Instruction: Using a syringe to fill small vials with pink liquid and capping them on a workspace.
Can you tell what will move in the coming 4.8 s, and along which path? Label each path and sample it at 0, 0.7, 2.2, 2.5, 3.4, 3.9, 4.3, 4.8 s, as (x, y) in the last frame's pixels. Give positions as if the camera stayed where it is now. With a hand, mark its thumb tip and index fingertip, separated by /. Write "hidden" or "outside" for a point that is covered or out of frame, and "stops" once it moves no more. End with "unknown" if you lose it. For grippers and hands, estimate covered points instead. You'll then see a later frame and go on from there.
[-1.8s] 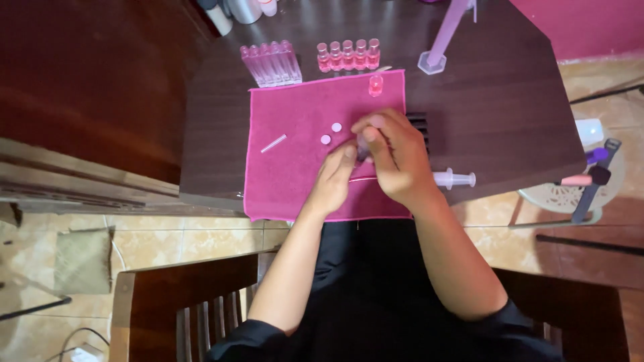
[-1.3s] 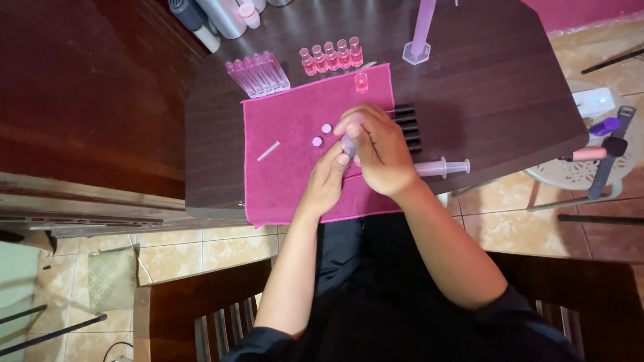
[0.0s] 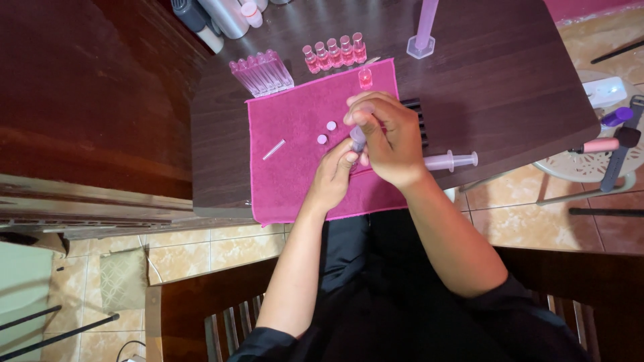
clear syringe with needle: (359, 131) (360, 127) (387, 123) (578, 143) outside outside outside outside
small glass vial: (355, 157) (355, 154) (363, 166) (468, 209) (568, 269) (573, 278) (575, 288) (570, 287)
left hand: (357, 148)/(366, 158) (356, 148)/(366, 155) (366, 176)/(364, 158) (465, 222)/(471, 192) (557, 293)/(566, 252) (563, 298)/(578, 259) (563, 307)/(581, 265) (558, 301)/(578, 266)
right hand: (359, 112)/(351, 124) (358, 109)/(351, 120) (409, 90)/(377, 80) outside/(566, 92) unknown

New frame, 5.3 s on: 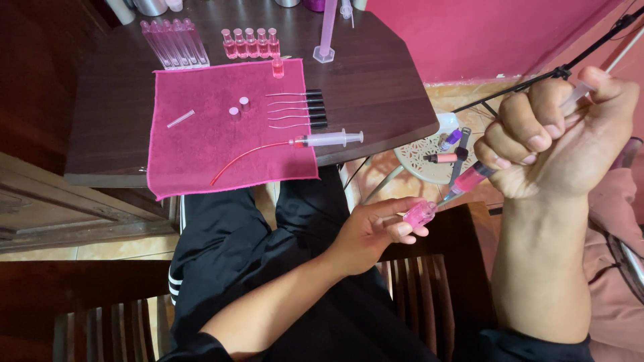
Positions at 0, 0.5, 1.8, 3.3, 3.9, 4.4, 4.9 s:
clear syringe with needle: (516, 142) (517, 141) (517, 144) (533, 142) (534, 144) (510, 155) (522, 149)
left hand: (412, 224)/(423, 201) (411, 226)/(422, 202) (409, 226)/(421, 201) (416, 240)/(430, 205) (418, 241)/(418, 203) (412, 238)/(410, 206) (402, 228)/(419, 204)
right hand: (588, 75)/(556, 136) (581, 77)/(557, 134) (581, 81)/(539, 65) (619, 95)/(594, 85) (625, 112)/(579, 82) (595, 121)/(550, 97) (611, 91)/(554, 98)

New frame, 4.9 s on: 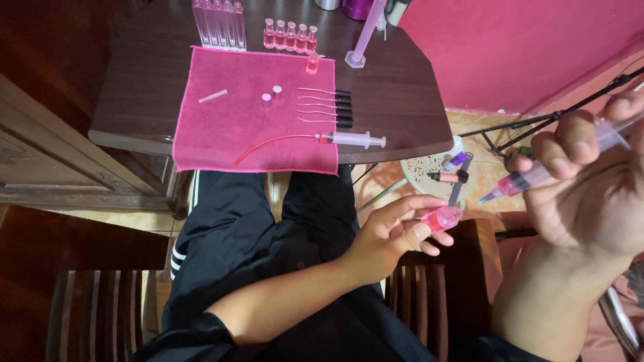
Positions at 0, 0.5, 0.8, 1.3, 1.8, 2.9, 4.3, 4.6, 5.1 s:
clear syringe with needle: (563, 161) (554, 164) (560, 161) (546, 157) (554, 160) (572, 202) stops
small glass vial: (441, 219) (445, 222) (441, 222) (442, 228) (444, 237) (448, 231) stops
left hand: (429, 225)/(445, 206) (427, 222)/(454, 210) (421, 217)/(450, 209) (424, 221)/(451, 221) (429, 223)/(460, 229) (436, 239)/(450, 217) stops
right hand: outside/(605, 118) outside/(610, 127) outside/(612, 122) (631, 109)/(597, 121) (628, 106)/(594, 121) outside/(627, 201) outside/(625, 204) stops

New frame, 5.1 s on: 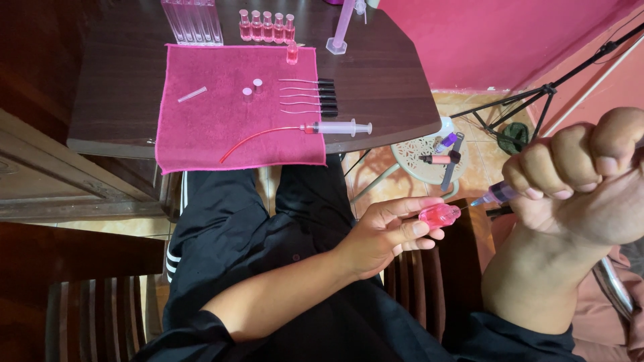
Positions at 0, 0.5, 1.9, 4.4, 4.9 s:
clear syringe with needle: (553, 176) (552, 175) (549, 177) hidden (548, 98)
small glass vial: (439, 215) (438, 215) (438, 216) (246, 107) (246, 107)
clear needle cover: (192, 95) (192, 95) (192, 95) (201, 90) (297, 109)
left hand: (426, 226)/(439, 201) (425, 225)/(439, 201) (426, 225)/(439, 202) (203, 97)/(205, 82) (276, 115)/(284, 114)

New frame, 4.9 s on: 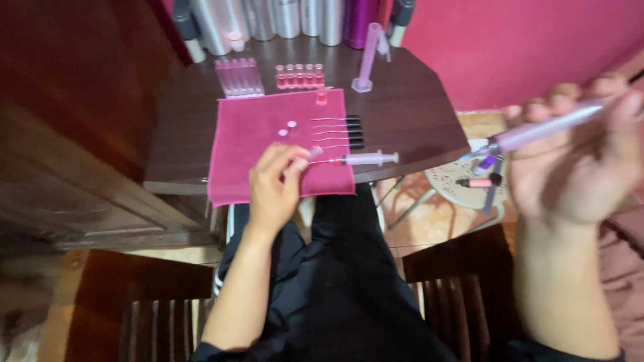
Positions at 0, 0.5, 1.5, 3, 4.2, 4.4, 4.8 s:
clear syringe with needle: (548, 128) (527, 138) (429, 173) (364, 111) (357, 107) stops
small glass vial: (275, 150) (275, 150) (275, 150) (275, 150) (275, 150) (269, 152) (254, 152)
clear needle cover: (308, 155) (367, 192) (365, 197) (338, 120) (325, 110) stops
left hand: (297, 157)/(305, 156) (357, 192)/(364, 190) (357, 197)/(368, 192) (165, 187)/(183, 205) (273, 155)/(266, 140) (274, 157)/(267, 147) (260, 156)/(253, 145)
right hand: (630, 102)/(597, 91) (608, 115)/(568, 108) (473, 161)/(455, 156) (369, 115)/(362, 106) (332, 122)/(328, 112) (293, 141)/(286, 128) (287, 143)/(283, 140)

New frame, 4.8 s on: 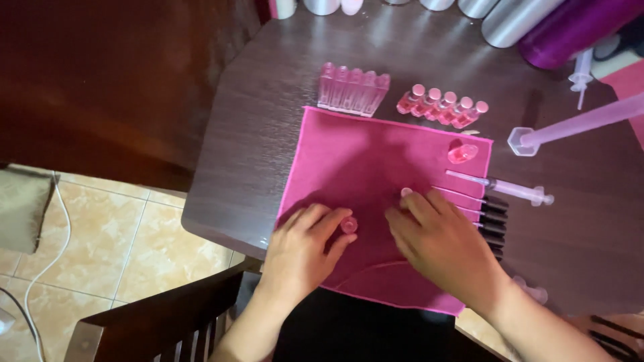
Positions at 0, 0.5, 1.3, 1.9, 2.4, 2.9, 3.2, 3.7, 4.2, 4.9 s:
small glass vial: (348, 225) (347, 226) (344, 227) (350, 230) (351, 230) (355, 232) (356, 233) (358, 226) (357, 228) (366, 258)
small white-topped vial cap: (385, 220) (377, 240) (394, 235) (395, 236) (382, 234) (369, 232) (361, 230) (362, 223) (363, 228) (376, 258)
left hand: (354, 235)/(349, 213) (353, 236)/(347, 218) (347, 233)/(345, 216) (352, 231)/(351, 220) (354, 236)/(353, 221) (356, 236)/(356, 222) (358, 239)/(356, 221) (359, 233)/(355, 225) (361, 239)/(358, 216) (372, 267)/(367, 246)
right hand: (397, 225)/(393, 219) (381, 245)/(374, 234) (399, 242)/(392, 227) (405, 242)/(396, 228) (398, 240)/(393, 228) (378, 240)/(372, 232) (381, 244)/(363, 234) (390, 239)/(366, 232) (396, 229)/(387, 212) (422, 246)/(424, 226)

